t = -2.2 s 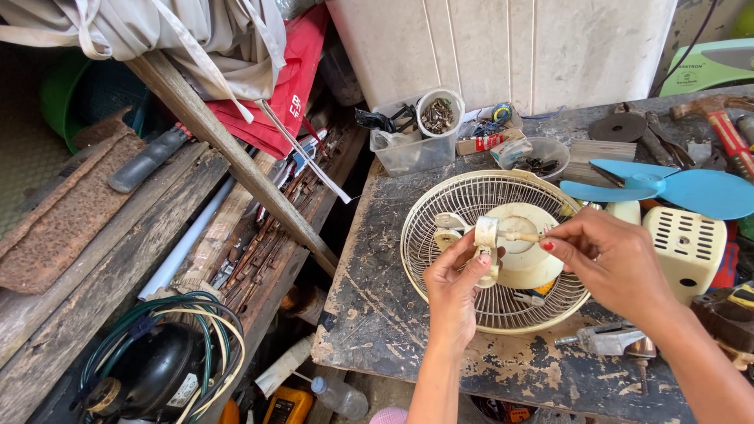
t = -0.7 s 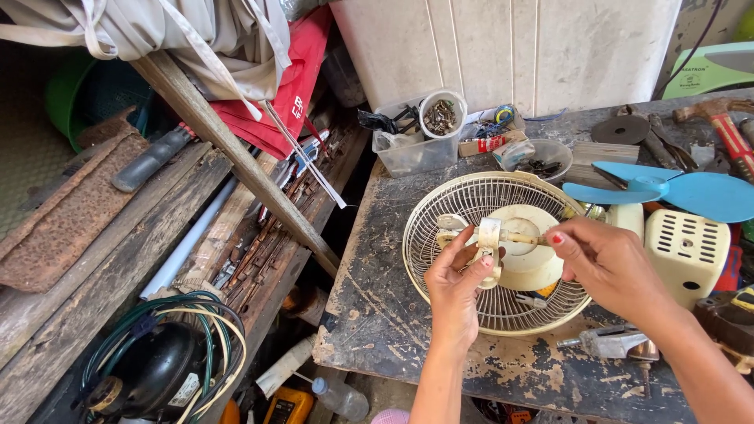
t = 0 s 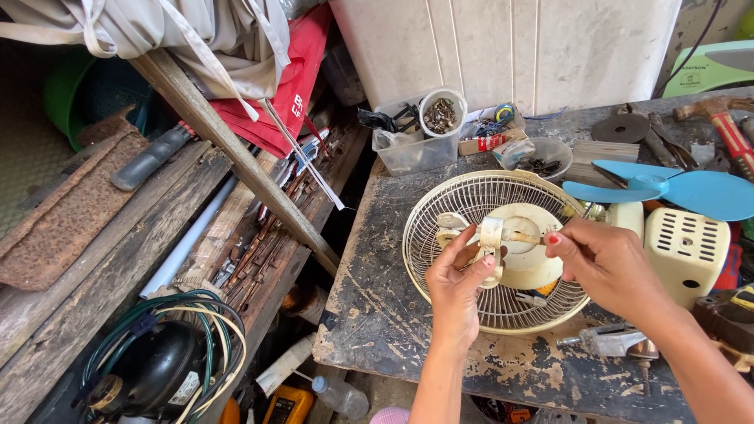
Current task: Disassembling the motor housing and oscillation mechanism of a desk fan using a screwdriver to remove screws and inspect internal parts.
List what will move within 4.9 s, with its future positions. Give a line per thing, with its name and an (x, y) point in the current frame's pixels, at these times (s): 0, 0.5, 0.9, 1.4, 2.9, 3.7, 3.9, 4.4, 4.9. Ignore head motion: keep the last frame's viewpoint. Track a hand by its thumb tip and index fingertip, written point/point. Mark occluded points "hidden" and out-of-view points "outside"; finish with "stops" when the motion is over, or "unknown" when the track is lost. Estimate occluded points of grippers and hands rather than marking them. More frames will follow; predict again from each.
cream plastic oscillation gearbox: (490, 247) (490, 248) (491, 247) (489, 247) (506, 204) (486, 203) (487, 206) (480, 204) (476, 207)
yellow-handled screwdriver: (550, 280) (550, 280) (550, 280) (550, 280) (550, 280) (548, 241) (549, 243) (558, 201) (553, 237)
left hand: (495, 262)/(474, 225) (494, 261)/(475, 226) (495, 263)/(476, 226) (493, 261)/(473, 226) (511, 216)/(488, 185) (491, 212)/(467, 188) (490, 215)/(467, 191) (486, 218)/(465, 189) (481, 219)/(459, 192)
right hand: (552, 242)/(551, 254) (549, 235)/(545, 252) (551, 237)/(550, 260) (547, 245)/(542, 236) (642, 284)/(661, 293) (548, 267)/(543, 244) (534, 268)/(539, 260) (581, 234)/(583, 195) (580, 266)/(567, 226)

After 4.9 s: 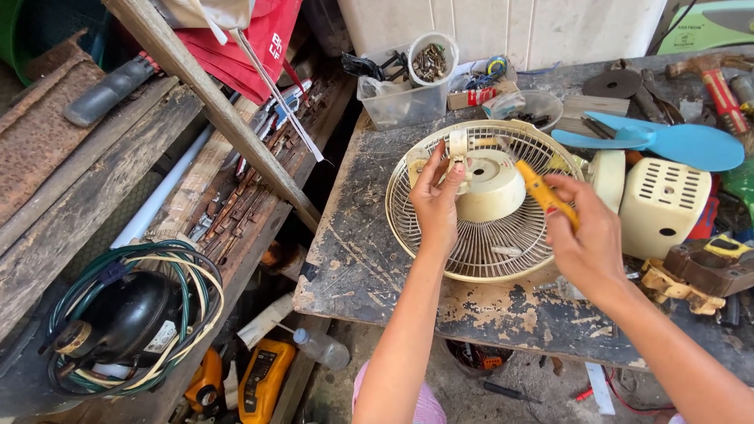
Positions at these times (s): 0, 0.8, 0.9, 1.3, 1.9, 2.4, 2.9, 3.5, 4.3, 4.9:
yellow-handled screwdriver: (533, 183) (527, 186) (561, 167) (560, 172) (518, 186) (528, 186) (532, 183) (506, 196) (500, 190) (530, 173)
right hand: (557, 216)/(547, 176) (550, 206)/(543, 182) (564, 199)/(567, 177) (569, 200)/(578, 182) (541, 207)/(537, 190) (545, 209)/(543, 189) (548, 209)/(548, 189) (533, 213)/(529, 196) (516, 210)/(514, 193) (558, 188)/(554, 171)

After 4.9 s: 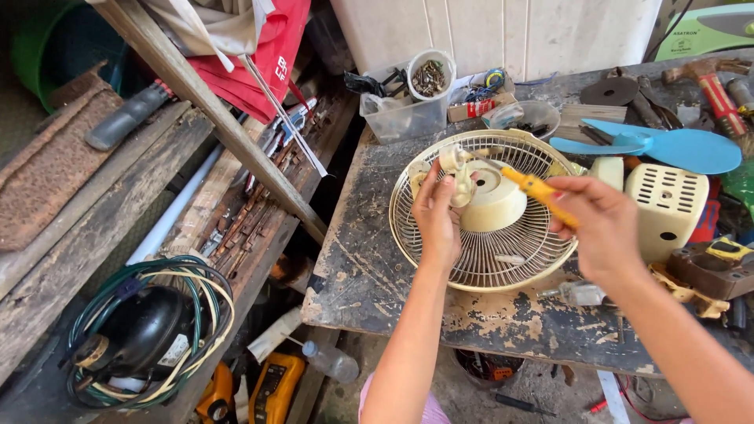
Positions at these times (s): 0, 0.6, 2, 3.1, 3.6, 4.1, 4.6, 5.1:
cream plastic oscillation gearbox: (457, 174) (461, 176) (461, 176) (476, 182) (480, 184) stops
yellow-handled screwdriver: (527, 184) (537, 186) (549, 202) (577, 173) (569, 173) (565, 179) (585, 166) (578, 172)
left hand: (452, 180)/(440, 156) (441, 177)/(454, 163) (453, 183)/(446, 159) (458, 185)/(464, 165) stops
right hand: (556, 197)/(552, 181) (569, 198)/(563, 188) (586, 207)/(578, 198) (626, 169)/(626, 160) (622, 165)/(618, 163) (616, 169)/(614, 165) (638, 163)/(632, 159) (626, 164)/(625, 159)

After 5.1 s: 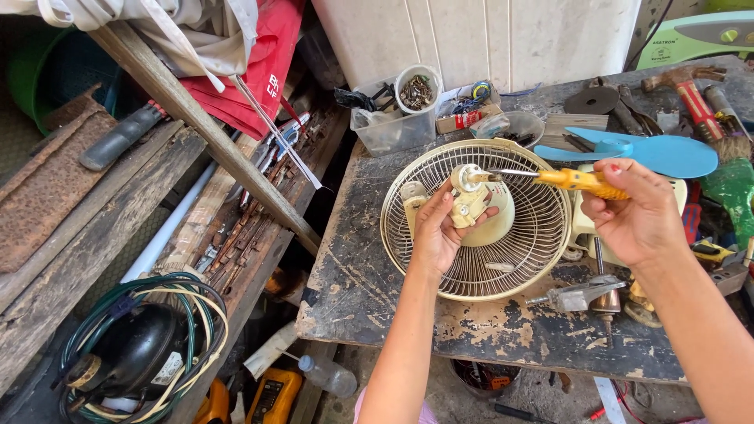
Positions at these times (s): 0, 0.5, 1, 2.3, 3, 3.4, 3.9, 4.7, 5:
yellow-handled screwdriver: (561, 179) (551, 185) (561, 178) (555, 180) (561, 181) (559, 181) (555, 186) (572, 175) (539, 185)
right hand: (606, 170)/(605, 165) (600, 172)/(601, 171) (615, 169)/(614, 166) (609, 168)/(614, 169) (614, 171)/(614, 168) (613, 169)/(611, 168) (609, 170)/(608, 170) (624, 165)/(620, 163) (583, 182)/(581, 175)

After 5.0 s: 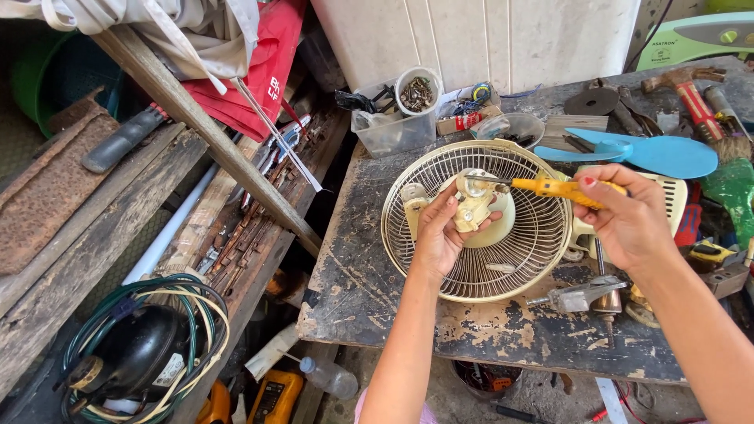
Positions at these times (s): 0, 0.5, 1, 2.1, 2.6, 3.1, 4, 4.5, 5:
cream plastic oscillation gearbox: (475, 199) (474, 199) (469, 193) (460, 192) (460, 192) (449, 191) stops
yellow-handled screwdriver: (542, 186) (538, 177) (546, 169) (516, 199) (527, 195) (522, 207) (519, 209) (545, 182) (532, 194)
left hand: (458, 203)/(464, 175) (458, 201)/(465, 176) (461, 203)/(460, 174) (465, 206)/(447, 175) (468, 206)/(445, 173) (454, 199)/(431, 168) stops
right hand: (586, 184)/(584, 176) (579, 188)/(568, 173) (581, 186)/(575, 166) (537, 217)/(531, 191) (546, 209)/(544, 187) (546, 220)/(540, 197) (542, 221)/(536, 198) (560, 204)/(561, 179) (546, 216)/(543, 194)

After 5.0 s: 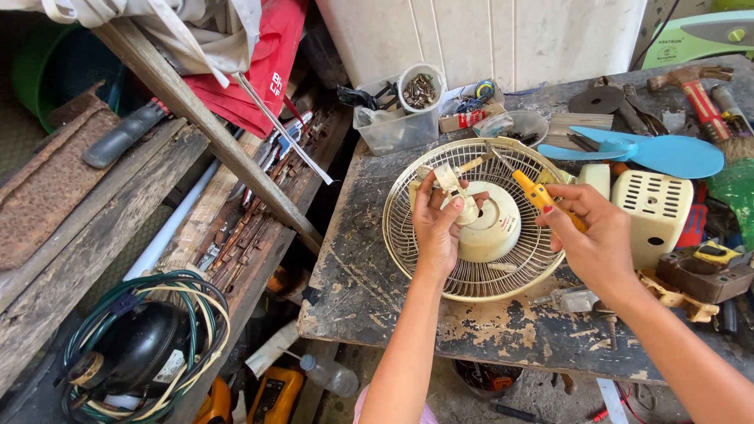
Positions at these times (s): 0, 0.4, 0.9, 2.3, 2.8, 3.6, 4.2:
yellow-handled screwdriver: (534, 192) (524, 202) (527, 199) (544, 187) (540, 202) (516, 211) (513, 220)
left hand: (460, 202)/(436, 169) (461, 203)/(436, 169) (471, 206)/(443, 169) (470, 206)/(441, 170) (466, 206)/(439, 166) (474, 208)/(440, 168) (476, 209)/(441, 170)
right hand: (548, 214)/(545, 193) (540, 221)/(538, 198) (548, 217)/(544, 193) (562, 207)/(560, 183) (563, 218)/(556, 194) (545, 225)/(540, 206) (540, 239)/(538, 221)

